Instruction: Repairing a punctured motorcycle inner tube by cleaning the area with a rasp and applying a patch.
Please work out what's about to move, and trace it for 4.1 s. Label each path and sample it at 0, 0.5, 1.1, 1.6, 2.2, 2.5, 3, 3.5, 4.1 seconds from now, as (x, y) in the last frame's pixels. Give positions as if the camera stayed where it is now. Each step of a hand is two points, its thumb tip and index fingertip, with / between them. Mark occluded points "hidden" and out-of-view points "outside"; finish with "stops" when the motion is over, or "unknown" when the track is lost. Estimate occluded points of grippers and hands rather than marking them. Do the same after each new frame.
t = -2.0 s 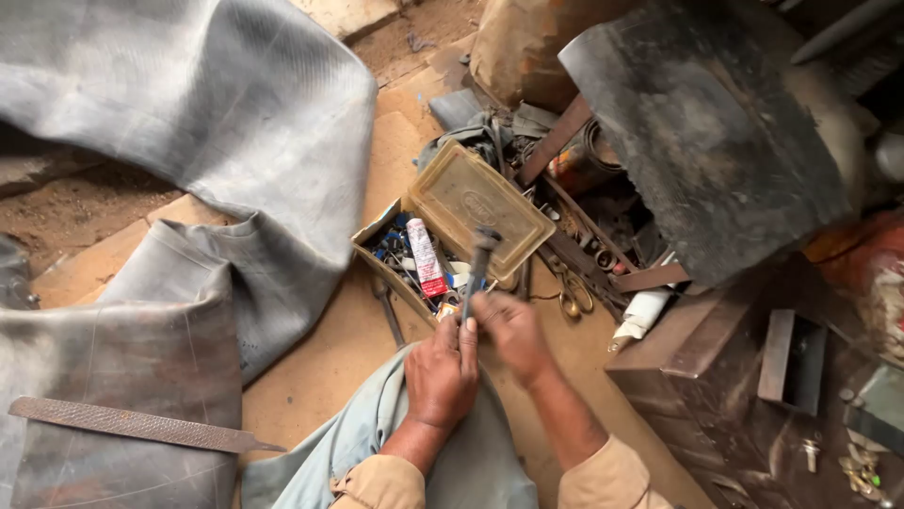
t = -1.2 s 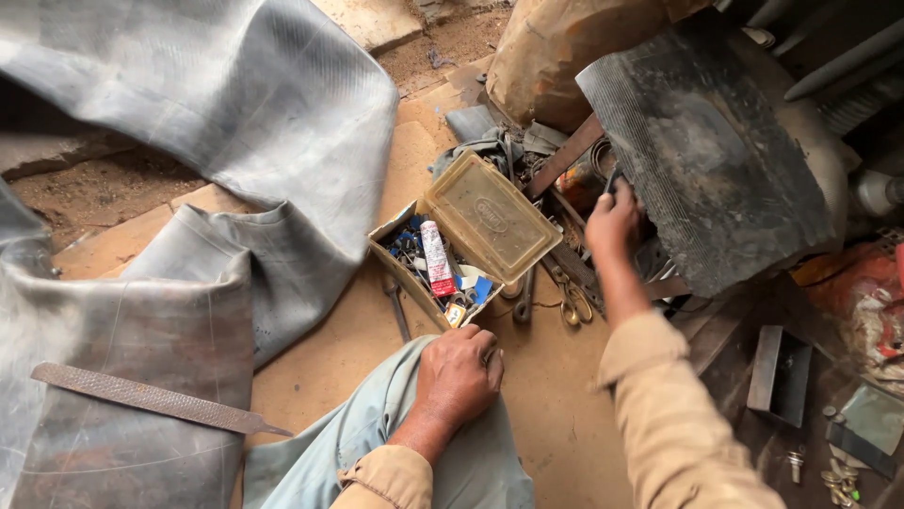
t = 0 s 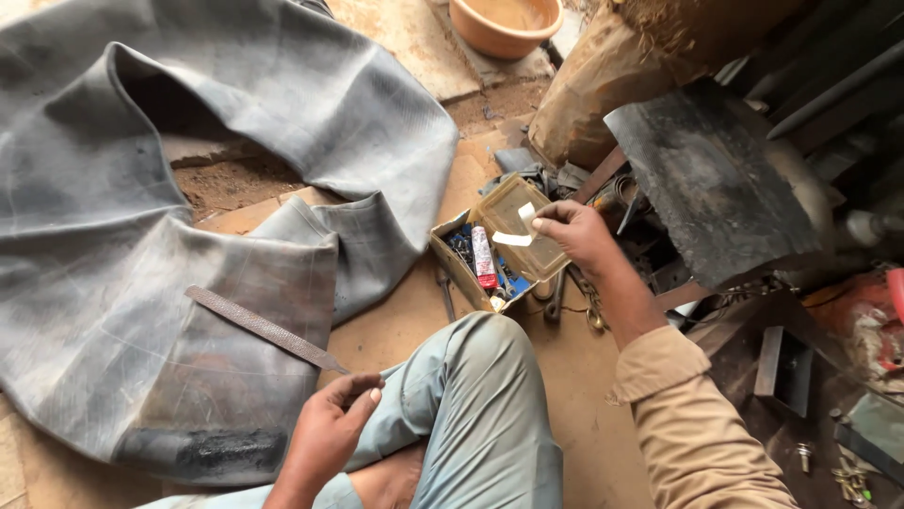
metal rasp: (266, 329) (266, 329) (270, 337) (278, 325) (285, 330) (273, 330) (269, 316) (223, 344) (207, 352)
black patch strip with white backing: (517, 230) (347, 338) (112, 446) (145, 445) (103, 460) (111, 461) outside (83, 491) (249, 386)
gray rubber inner tube: (212, 240) (212, 240) (212, 240) (212, 240) (223, 256) (215, 268) (183, 278) stops
left hand: (378, 395)/(380, 382) (363, 394)/(367, 363) (90, 461)/(106, 451) (150, 440)/(160, 432) (105, 479)/(129, 464) (105, 490)/(130, 466) outside (105, 503)/(123, 488) outside/(110, 505)
right hand: (537, 224)/(535, 219) (359, 335)/(355, 331) (326, 388)/(335, 366) (334, 378)/(342, 358) (348, 375)/(344, 372) (328, 374)/(322, 369) (348, 336)/(343, 330) (294, 386)/(290, 363) (290, 405)/(281, 389)

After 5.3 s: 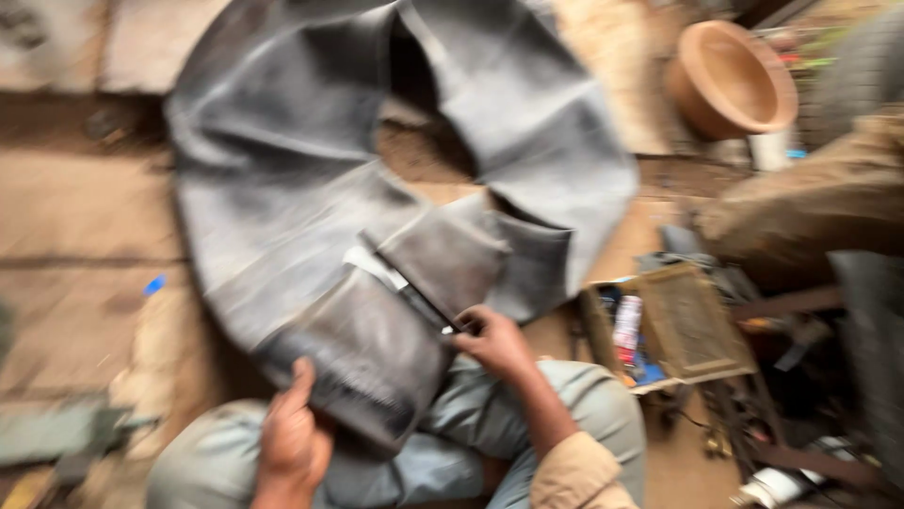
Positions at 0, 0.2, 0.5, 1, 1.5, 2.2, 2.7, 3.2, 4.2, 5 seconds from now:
metal rasp: (410, 287) (432, 279) (525, 288) (572, 387) (551, 416) (510, 424) (502, 425) (484, 416) (506, 395) (480, 322)
gray rubber inner tube: (395, 198) (399, 195) (411, 206) (419, 205) (428, 215) (409, 212) (406, 209) (418, 210) stops
left hand: (300, 363)/(321, 350) (302, 355)/(324, 342) (307, 351)/(331, 340) (315, 383)/(342, 368) (349, 408)/(352, 383) (352, 410)/(349, 369) (352, 407)/(350, 376) (354, 406)/(353, 375) stops
right hand: (452, 340)/(461, 324) (472, 327)/(481, 322) (493, 331)/(493, 334) (513, 362)/(500, 350) (477, 393)/(463, 369) (424, 402)/(414, 378) (414, 401)/(406, 382) (394, 396)/(391, 380) (416, 376)/(406, 357) (514, 316)/(511, 307)

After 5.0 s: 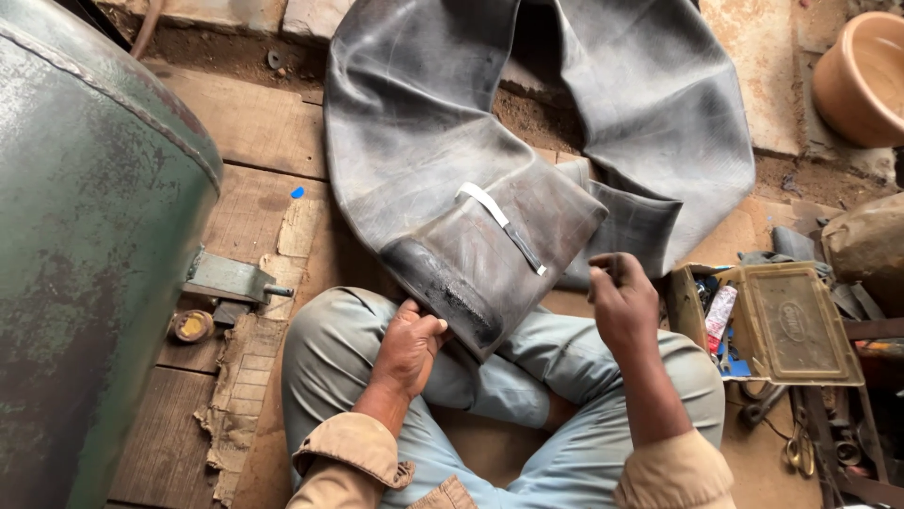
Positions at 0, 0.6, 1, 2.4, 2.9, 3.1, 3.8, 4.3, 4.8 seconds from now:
metal rasp: (562, 270) (552, 230) (559, 255) stops
black patch strip with white backing: (504, 223) (504, 223) (507, 215) (524, 343) (593, 380) (515, 384) (518, 382) (376, 344) (318, 348)
gray rubber inner tube: (525, 158) (521, 159) (526, 152) (486, 157) stops
white wrapped roll: outside outside outside outside outside outside outside (777, 446) (760, 311)
left hand: (441, 322)/(443, 291) (436, 325)/(438, 295) (428, 310)/(434, 302) (511, 337)/(516, 335) (578, 360)/(574, 360) (503, 351)/(503, 349) (496, 350)/(500, 344) (358, 299)/(360, 295) (332, 323)/(309, 298)
right hand: (596, 270)/(593, 263) (557, 263)/(566, 246) (519, 251)/(528, 247) (517, 378)/(517, 361) (774, 457)/(782, 442) (811, 506)/(821, 506) (701, 484)/(718, 480) (764, 446)/(790, 437) (859, 357)/(869, 352)

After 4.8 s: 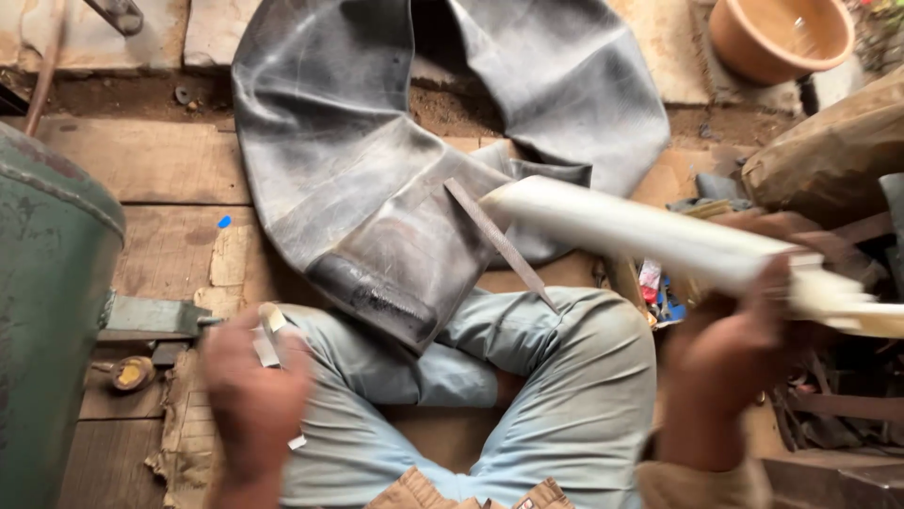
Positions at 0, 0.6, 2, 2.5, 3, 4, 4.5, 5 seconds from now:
black patch strip with white backing: (274, 361) (297, 354) stops
white wrapped roll: (678, 247) (488, 307) (505, 290) (535, 346) (506, 317) (499, 315) (497, 318) (487, 295)
brass-handled scissors: (773, 374) (773, 374) (763, 391) (649, 286) (561, 295) (548, 293) (537, 297) (557, 294)
left hand: (287, 334)/(260, 315) (499, 329)/(491, 321) (518, 328)/(490, 278) (506, 321)/(544, 310) (469, 282)/(470, 252) (508, 298)/(492, 294) (498, 300)/(487, 295) (495, 284)/(488, 268)
right hand: (773, 274)/(783, 268) (630, 289)/(627, 264) (767, 390)/(745, 405) (644, 327)/(599, 333) (525, 335)/(521, 320) (510, 336)/(515, 321) (495, 333)/(513, 322) (507, 320)/(526, 314)

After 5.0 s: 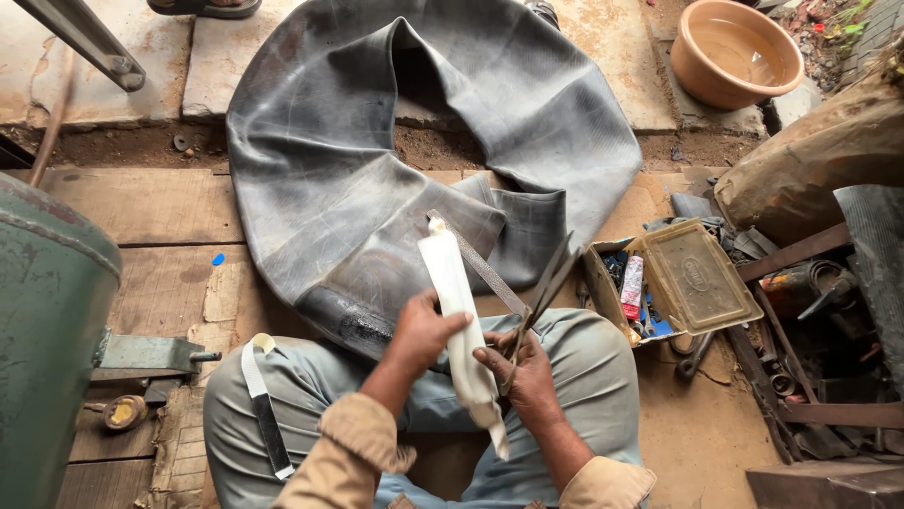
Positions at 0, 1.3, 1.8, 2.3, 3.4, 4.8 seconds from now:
white wrapped roll: (460, 328) (441, 293) stops
brass-handled scissors: (528, 322) (472, 426) (473, 383) (472, 371) stops
left hand: (467, 316)/(461, 301) (442, 320)/(421, 297) (447, 330)/(428, 293) (446, 338)/(428, 292) (450, 342)/(428, 286) (446, 320)/(432, 295)
right hand: (480, 352)/(499, 344) (487, 451)/(481, 496) (483, 407)/(479, 445) (484, 391)/(472, 433) (483, 388)/(482, 429) (463, 393)/(478, 425)

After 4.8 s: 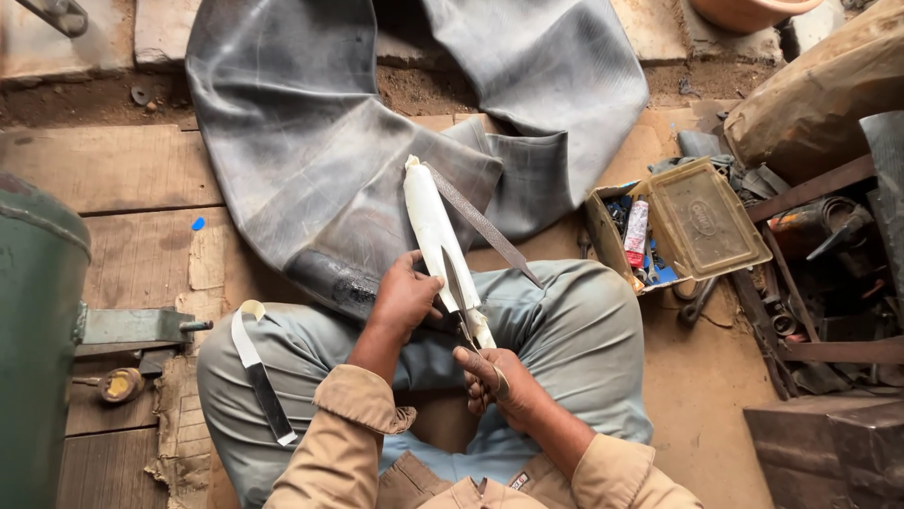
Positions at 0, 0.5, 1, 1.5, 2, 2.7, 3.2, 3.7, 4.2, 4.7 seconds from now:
white wrapped roll: (441, 247) (439, 244) (439, 246) (439, 244) (438, 245) (438, 249) (444, 265) (451, 294) stops
brass-handled scissors: (465, 325) (459, 311) (457, 315) (454, 300) (454, 304) (456, 300) (461, 322) (460, 354) stops
left hand: (441, 279)/(425, 253) (440, 281)/(425, 252) (439, 280)/(421, 255) (438, 278)/(422, 256) (432, 257)/(433, 269) (437, 267)/(440, 278) (443, 282)/(447, 291) (445, 328)/(447, 342) (447, 323)/(450, 336) (447, 298)/(440, 313)
right hand: (461, 350)/(477, 381) (460, 328)/(464, 363) (449, 341)/(472, 365) (447, 319)/(465, 347) (443, 331)/(462, 351) (453, 317)/(461, 348) (452, 346)/(468, 376) (459, 371)/(455, 411) stops

